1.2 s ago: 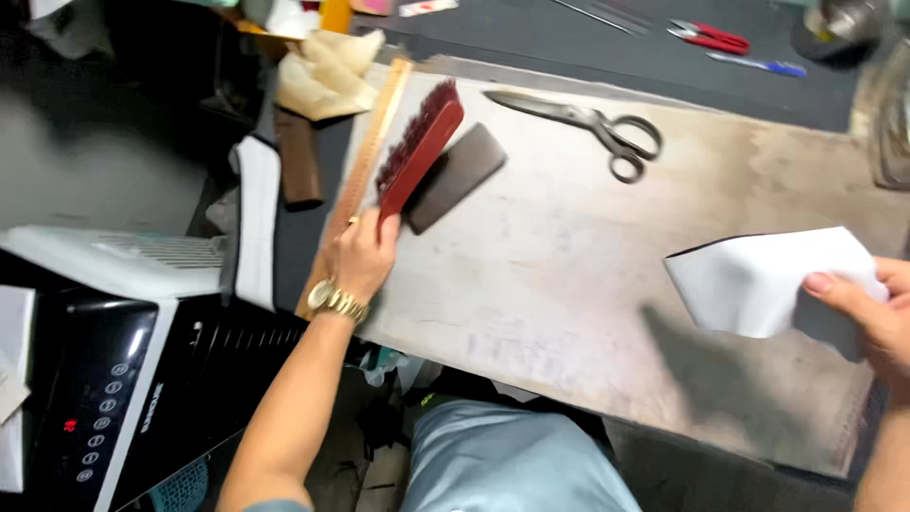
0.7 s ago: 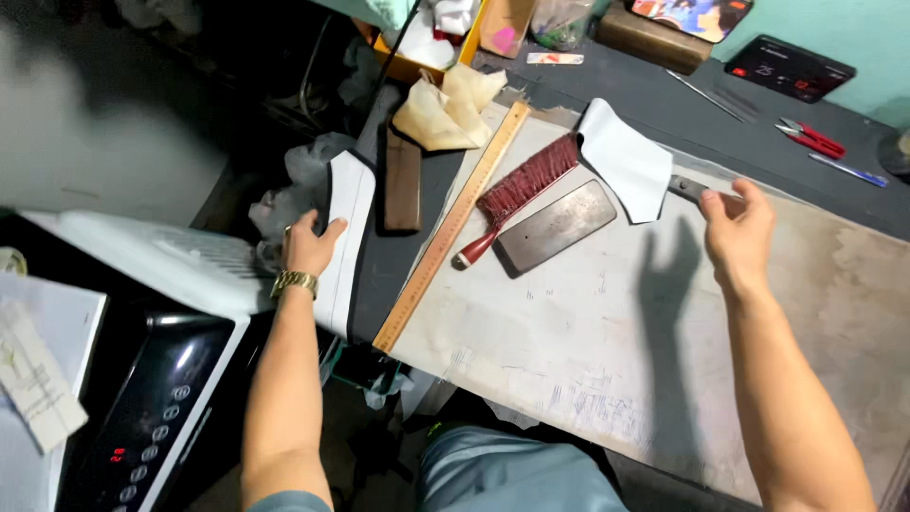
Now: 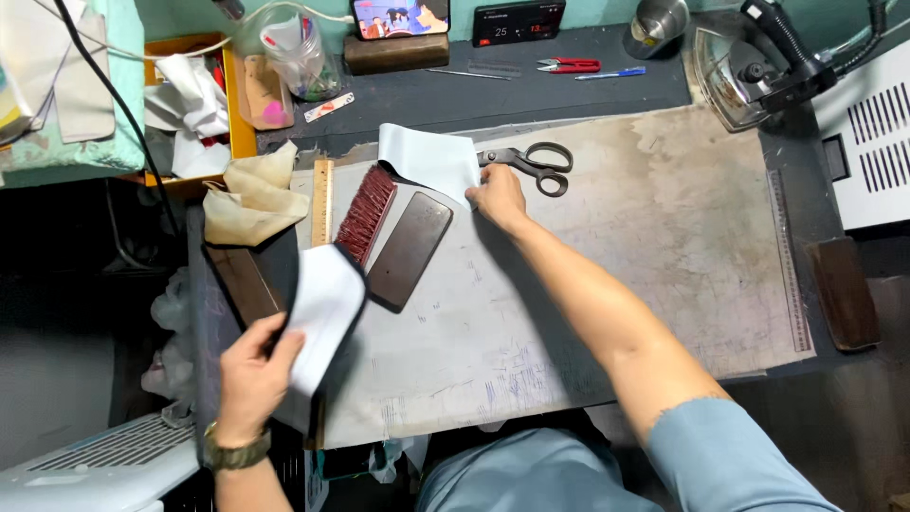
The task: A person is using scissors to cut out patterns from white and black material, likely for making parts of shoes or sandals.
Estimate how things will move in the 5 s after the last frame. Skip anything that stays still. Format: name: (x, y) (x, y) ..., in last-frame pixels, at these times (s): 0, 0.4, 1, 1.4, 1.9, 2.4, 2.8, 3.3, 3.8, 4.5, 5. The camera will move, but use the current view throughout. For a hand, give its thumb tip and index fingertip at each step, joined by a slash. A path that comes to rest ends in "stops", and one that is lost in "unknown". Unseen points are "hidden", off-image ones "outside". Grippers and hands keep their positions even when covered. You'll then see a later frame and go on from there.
black fabric piece with pale backing: (431, 161) (592, 201) (665, 274) (689, 344) (562, 314) (566, 312) (561, 308) (572, 310) (573, 302) stops
white collar piece with black border: (321, 320) (363, 279) (363, 279) (363, 279) (363, 279) (363, 279) (363, 279) (363, 279) (363, 279) (542, 342) (594, 329)
left hand: (286, 329)/(279, 312) (510, 213)/(513, 177) (669, 275)/(668, 277) (672, 288)/(667, 252) (474, 276)/(464, 281) (467, 317)/(442, 294) (462, 313)/(442, 289) (498, 332)/(500, 313) (440, 326)/(437, 308) (525, 343)/(523, 323) (526, 379)/(518, 372)
right hand: (468, 194)/(486, 176) (601, 200)/(593, 181) (649, 257)/(648, 237) (643, 253)/(638, 233) (653, 311)/(632, 297) (612, 301)/(616, 288) (649, 359)/(645, 357) (640, 311)/(649, 296) (637, 313)/(642, 297) (601, 347)/(562, 325) (654, 298)/(651, 286)

